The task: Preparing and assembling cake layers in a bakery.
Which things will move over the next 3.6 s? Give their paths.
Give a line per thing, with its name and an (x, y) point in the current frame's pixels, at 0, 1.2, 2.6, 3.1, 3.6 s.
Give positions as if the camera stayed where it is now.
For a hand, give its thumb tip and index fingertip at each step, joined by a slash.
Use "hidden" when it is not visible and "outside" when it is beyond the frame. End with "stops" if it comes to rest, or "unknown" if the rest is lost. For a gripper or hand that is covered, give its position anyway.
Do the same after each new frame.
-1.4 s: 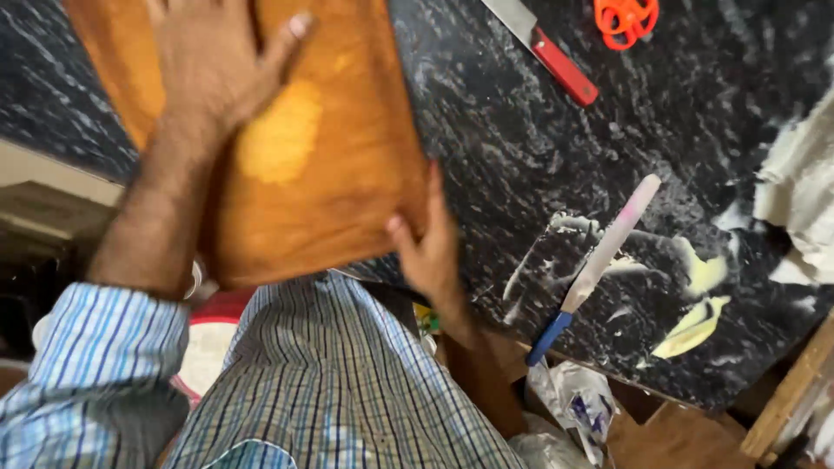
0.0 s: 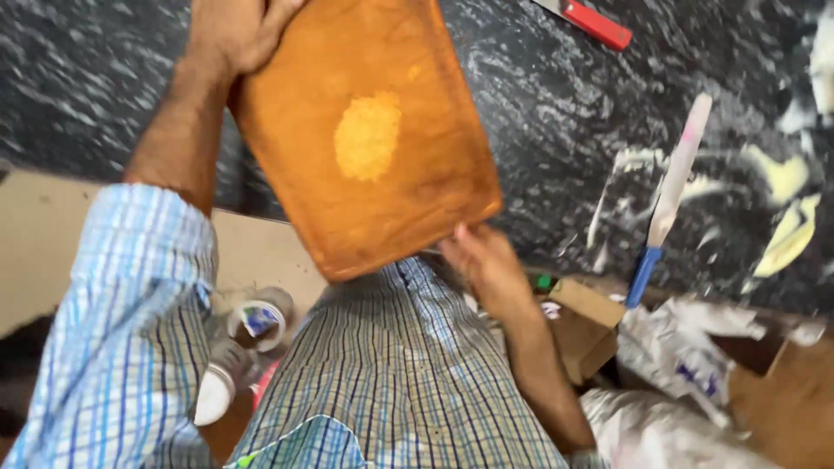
square sponge cake: (365, 130) (335, 127) (419, 213) hidden hidden
right hand: (474, 221)/(471, 213) (469, 110)/(483, 79) (587, 377)/(604, 348) unknown

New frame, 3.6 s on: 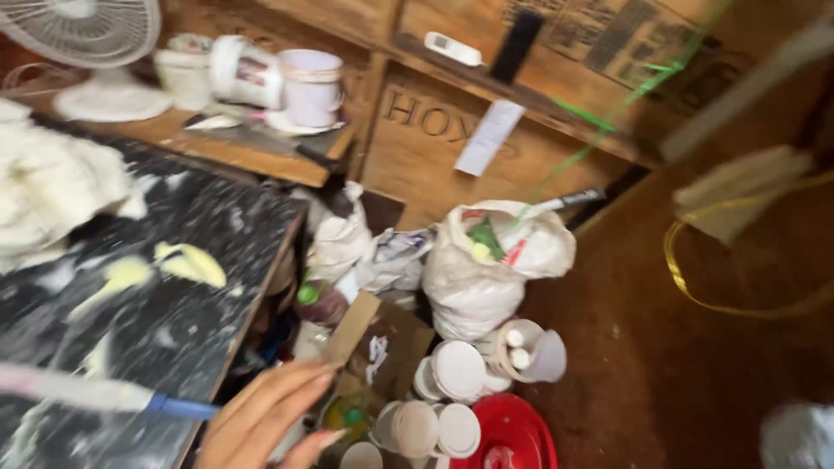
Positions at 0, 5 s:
left hand: (330, 432)/(317, 381) outside
right hand: (628, 144)/(657, 88) outside

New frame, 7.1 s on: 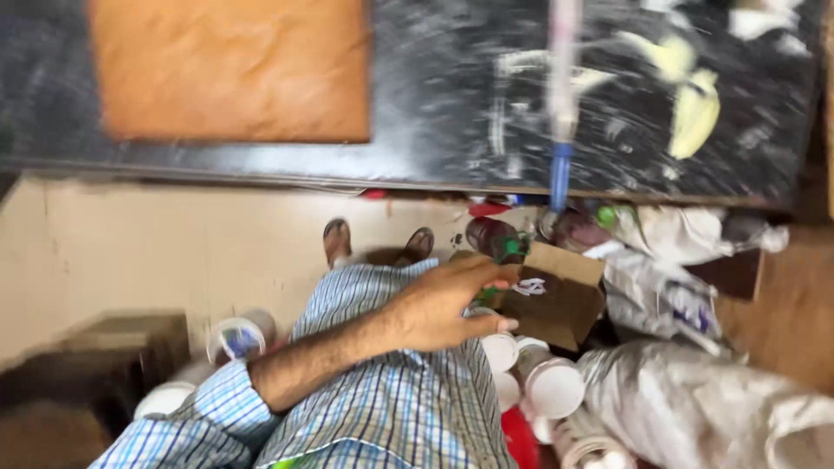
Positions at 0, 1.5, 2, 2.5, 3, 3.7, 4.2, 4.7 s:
black baking tray: hidden hidden hidden (130, 292) outside outside outside outside
narrow sponge cake strip: hidden hidden hidden (141, 261) outside outside outside outside
greasy brown paper wrapper: hidden hidden hidden (151, 256) outside outside outside outside
left hand: (507, 326)/(511, 280) (219, 200)/(222, 207) (234, 156)/(224, 165) (170, 318)/(163, 325) outside outside outside outside

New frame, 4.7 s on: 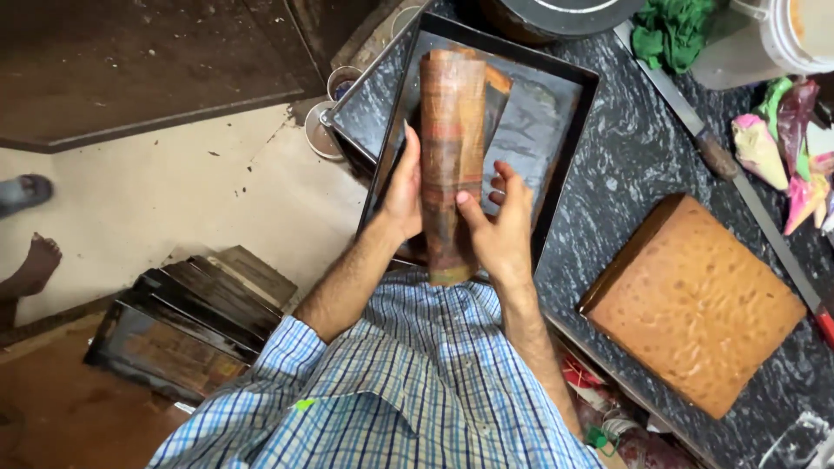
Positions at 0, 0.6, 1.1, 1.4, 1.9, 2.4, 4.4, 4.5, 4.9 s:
black baking tray: (480, 143) (480, 143) (480, 143) (480, 143) (480, 143) (490, 191) (457, 257) stops
narrow sponge cake strip: (452, 163) (461, 163) (500, 178) (514, 201) (642, 242) (592, 241) stops
greasy brown paper wrapper: (452, 163) (409, 167) (407, 174) (398, 156) (448, 156) (389, 199) stops
long wooden-handled knife: (675, 98) (675, 98) (675, 98) (675, 98) (675, 98) (743, 170) (730, 362) (729, 358) (718, 354)
small handwritten paper note: hidden hidden hidden hidden hidden hidden (531, 234) (547, 251) (539, 253)
left hand: (401, 130)/(471, 143) (412, 131)/(467, 146) (423, 135)/(434, 132) (461, 145)/(461, 131) (460, 137)/(473, 114) (537, 249)/(541, 208) (518, 221)/(540, 233) (516, 207)/(583, 219) (502, 203)/(562, 217)
right hand: (464, 196)/(488, 168) (467, 191)/(491, 152) (521, 179)/(510, 155) (536, 195)/(511, 181) (631, 262)/(602, 244) (729, 209)/(741, 186) (645, 400)/(642, 398) (645, 397)/(640, 393) (641, 393)/(638, 391)

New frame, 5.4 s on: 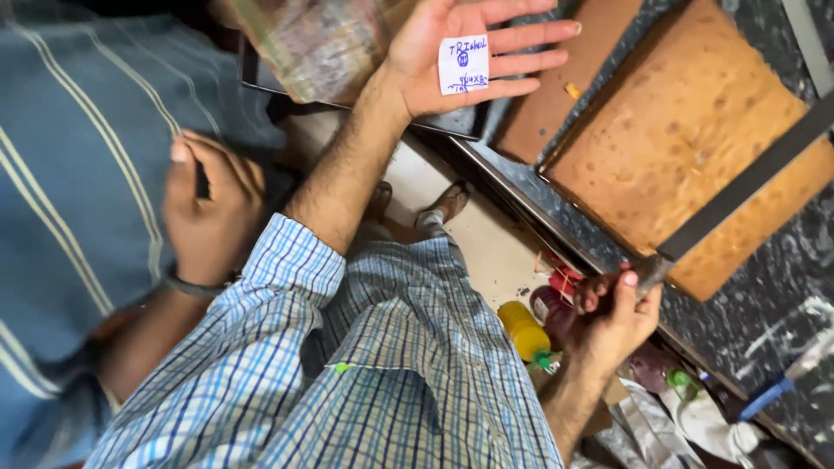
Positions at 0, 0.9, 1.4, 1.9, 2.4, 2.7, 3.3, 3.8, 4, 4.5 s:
long wooden-handled knife: (743, 182) (697, 160) (715, 121) (700, 122) stops
small handwritten paper note: (464, 64) (411, 71) (431, 85) (454, 106) (477, 134) (478, 137) (491, 148) (525, 125) (526, 126) (513, 117)
left hand: outside/(542, 1) outside outside/(500, 13) (438, 20)/(529, 38) (474, 56)/(556, 65) (481, 60)/(559, 63) (488, 76)/(561, 73) (500, 115)/(523, 74) (505, 120)/(524, 72) (496, 115)/(516, 64)
right hand: (632, 275)/(628, 272) (603, 251)/(607, 259) (622, 224)/(655, 230) (608, 193)/(652, 180) (508, 152)/(542, 130) (526, 155)/(549, 137) (513, 158)/(547, 138) (544, 147)/(570, 135) (545, 149)/(570, 139) (614, 203)/(641, 198)

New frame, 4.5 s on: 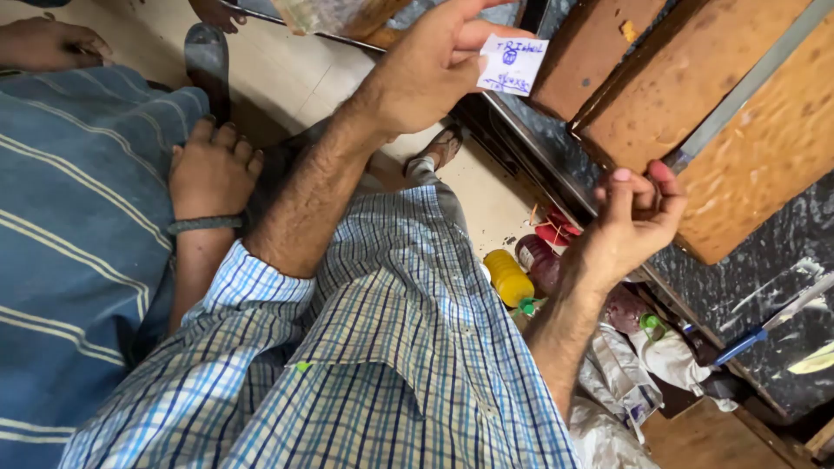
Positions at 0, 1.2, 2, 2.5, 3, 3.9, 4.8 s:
long wooden-handled knife: (745, 85) (762, 89) (776, 183) (776, 259) (777, 295) (755, 214) (658, 130)
small handwritten paper note: (511, 64) outside outside outside outside stops
left hand: (491, 61)/outside outside outside outside unknown
right hand: (620, 172)/(651, 166) (624, 190)/(681, 178) (650, 227)/(698, 221) (678, 250)/(697, 249) (735, 299)/(710, 284) (649, 217)/(652, 224) (547, 202)/(561, 205)

